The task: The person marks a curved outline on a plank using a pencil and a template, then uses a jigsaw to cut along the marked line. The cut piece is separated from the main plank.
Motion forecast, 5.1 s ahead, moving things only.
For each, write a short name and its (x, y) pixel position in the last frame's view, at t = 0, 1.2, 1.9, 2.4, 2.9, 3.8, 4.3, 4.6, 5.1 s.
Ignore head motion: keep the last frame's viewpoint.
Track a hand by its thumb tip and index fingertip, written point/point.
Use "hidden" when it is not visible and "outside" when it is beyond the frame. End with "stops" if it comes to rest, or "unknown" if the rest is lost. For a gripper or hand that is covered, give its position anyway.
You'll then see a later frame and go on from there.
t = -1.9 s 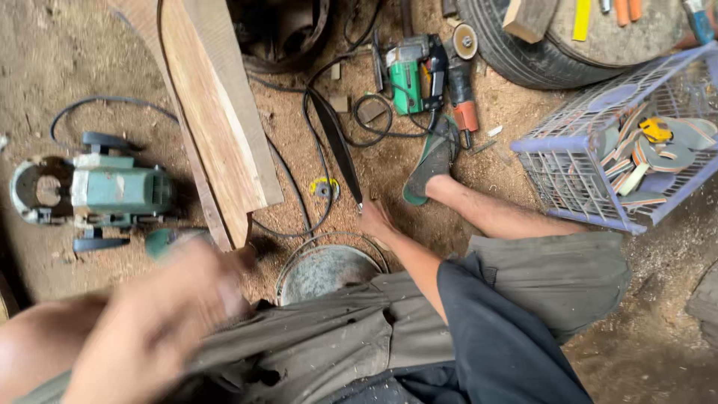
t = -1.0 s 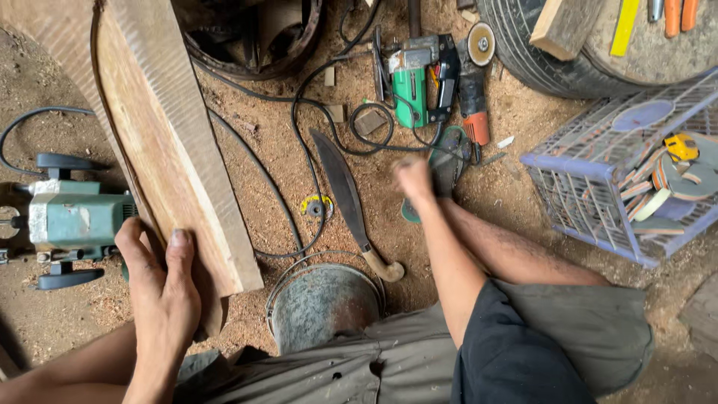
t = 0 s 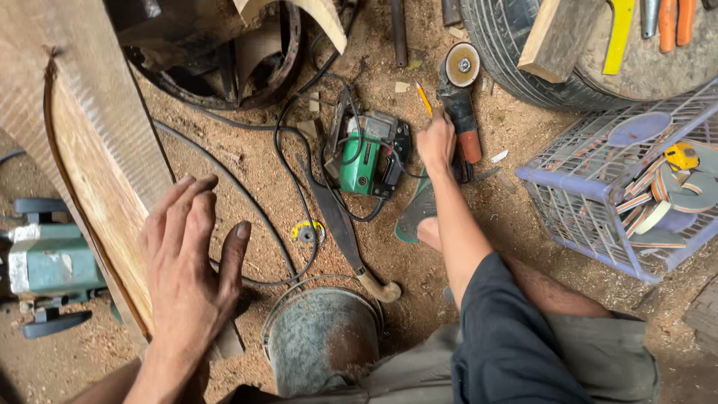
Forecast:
yellow pencil: (426, 102) (23, 91) outside outside (3, 136) outside outside outside outside
left hand: (252, 223)/(218, 179) outside (8, 297)/outside (12, 302)/outside (14, 303)/outside (22, 303)/outside (41, 297)/(7, 287) (46, 295)/(9, 284) (58, 293)/(21, 285)
right hand: (426, 121)/(430, 121) (115, 60)/(94, 28) (112, 89)/(109, 69) (112, 80)/(112, 62) (114, 77)/(118, 63) (137, 209)/(142, 201) (154, 247)/(153, 241) (184, 274)/(184, 271) (192, 285)/(192, 282)

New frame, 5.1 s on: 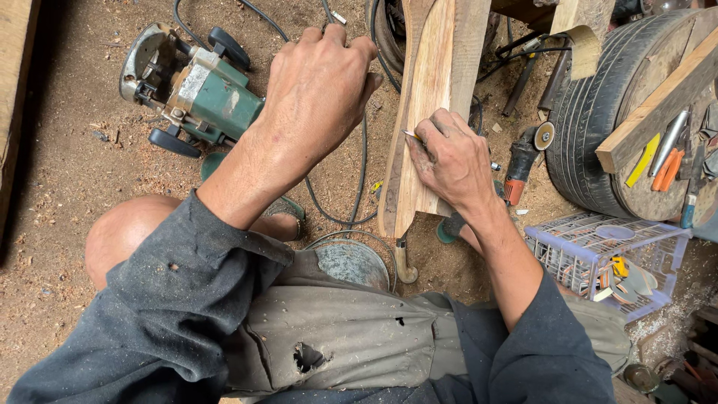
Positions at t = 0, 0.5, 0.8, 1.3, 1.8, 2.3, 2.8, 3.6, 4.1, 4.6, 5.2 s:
yellow pencil: (414, 136) (404, 165) (401, 197) (397, 207) (432, 194) (476, 198) (449, 213) (446, 215) (510, 192) (447, 119) hidden
left hand: (374, 78)/(359, 55) (374, 78)/(356, 58) (374, 81)/(357, 63) (375, 84)/(358, 66) (374, 84)/(355, 66) (379, 92)/(363, 69) (379, 94)/(362, 70) (375, 95)/(357, 73) (386, 87)/(373, 76) (445, 128)/(447, 112) outside
right hand: (409, 143)/(424, 138) (404, 174)/(415, 169) (401, 207)/(411, 200) (400, 221)/(404, 208) (417, 189)/(423, 183) (442, 203)/(440, 178) (417, 197)/(413, 198) (411, 203)/(408, 203) (480, 178)/(484, 153) (445, 146)/(471, 100) (477, 150)/(481, 132)

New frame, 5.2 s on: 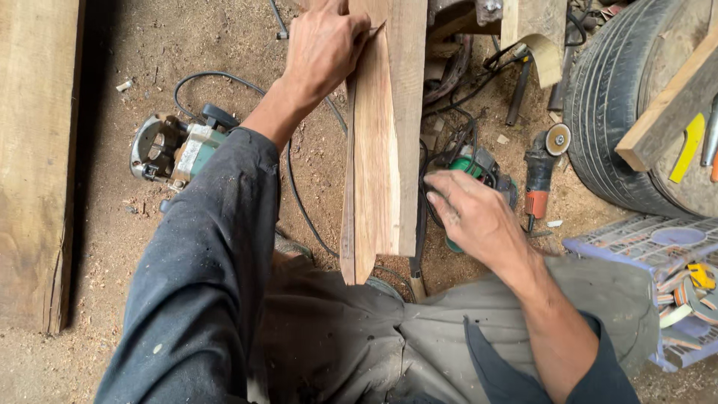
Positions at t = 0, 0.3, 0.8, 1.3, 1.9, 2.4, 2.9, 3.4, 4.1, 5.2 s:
left hand: (366, 24)/(362, 26) (380, 43)/(374, 37) (376, 44)/(368, 40) (381, 48)/(369, 46) (386, 74)/(375, 69) (391, 101)/(376, 97) (394, 134)/(379, 128) (395, 168)/(375, 161) (388, 228)/(378, 217) (398, 197)/(393, 187)
right hand: (432, 198)/(432, 179) (431, 195)/(431, 175) (430, 199)/(431, 179) (423, 203)/(424, 186) (425, 208)/(426, 192) (426, 213)/(427, 197) (434, 200)/(434, 184) (432, 201)/(434, 186) (431, 206)/(431, 189) (421, 244)/(434, 192)

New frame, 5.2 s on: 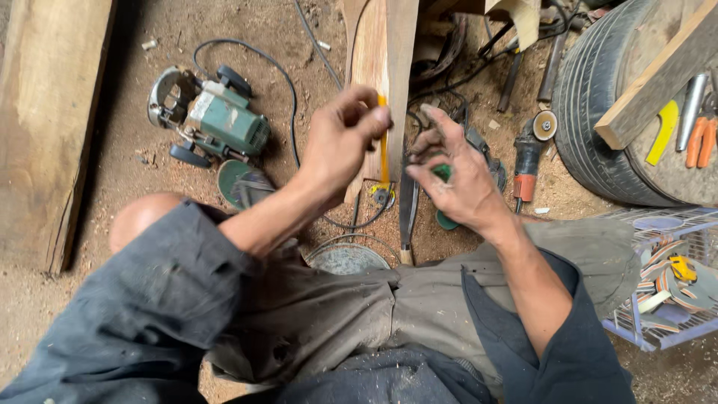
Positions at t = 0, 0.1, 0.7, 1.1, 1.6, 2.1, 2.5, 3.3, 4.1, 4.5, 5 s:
yellow pencil: (384, 144) (403, 118) (432, 4) (426, 4) (428, 10) (424, 14) (423, 14) (433, 6) (441, 35) (434, 37) (433, 39)
left hand: (389, 119)/(386, 112) (389, 83)/(371, 73) (344, 45)/(347, 59) (343, 12)/outside (321, 64)/(325, 69) (318, 66)/(325, 67) (318, 67)/(325, 68) (328, 71)/(328, 68) (332, 68)/(328, 68) (323, 69)/(328, 66) (325, 68)/(330, 64)
right hand: (408, 165)/(423, 111) (390, 162)/(404, 102) outside outside outside outside/(418, 1) outside/(415, 2) outside (427, 20)/(427, 23) (420, 20)/(421, 26) (420, 21)/(421, 28)

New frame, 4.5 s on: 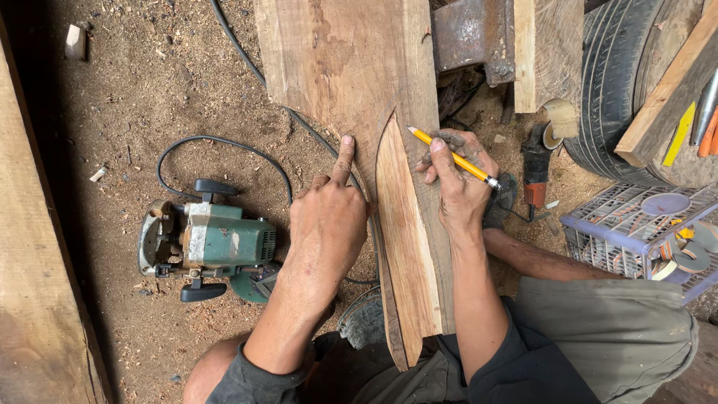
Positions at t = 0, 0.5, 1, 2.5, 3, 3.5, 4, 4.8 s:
yellow pencil: (454, 157) (453, 157) (453, 159) (464, 158) (467, 135) stops
left hand: (343, 216)/(344, 205) (345, 214)/(346, 204) (349, 214)/(346, 206) (356, 214)/(347, 206) (360, 214)/(347, 210) (353, 213)/(344, 208) (355, 214)/(344, 207) (366, 213)/(347, 208)
right hand: (436, 143)/(434, 139) (435, 141)/(434, 141) (436, 142)/(434, 143) (450, 140)/(448, 140) (455, 119)/(454, 117) (452, 117)/(450, 115) stops

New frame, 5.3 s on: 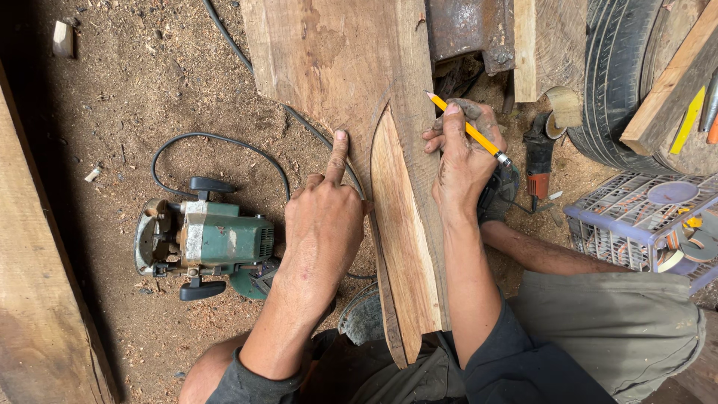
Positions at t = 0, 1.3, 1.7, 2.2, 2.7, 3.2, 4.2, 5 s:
yellow pencil: (468, 128) (468, 124) (466, 132) (474, 135) (474, 104) (471, 102) (480, 120) (476, 116)
right hand: (453, 108)/(453, 107) (453, 105)/(450, 106) (446, 112)/(446, 115) (458, 116)/(456, 119) (460, 84)/(450, 83) (451, 79)/(450, 81) (457, 98)/(455, 99) (448, 97)/(450, 98)

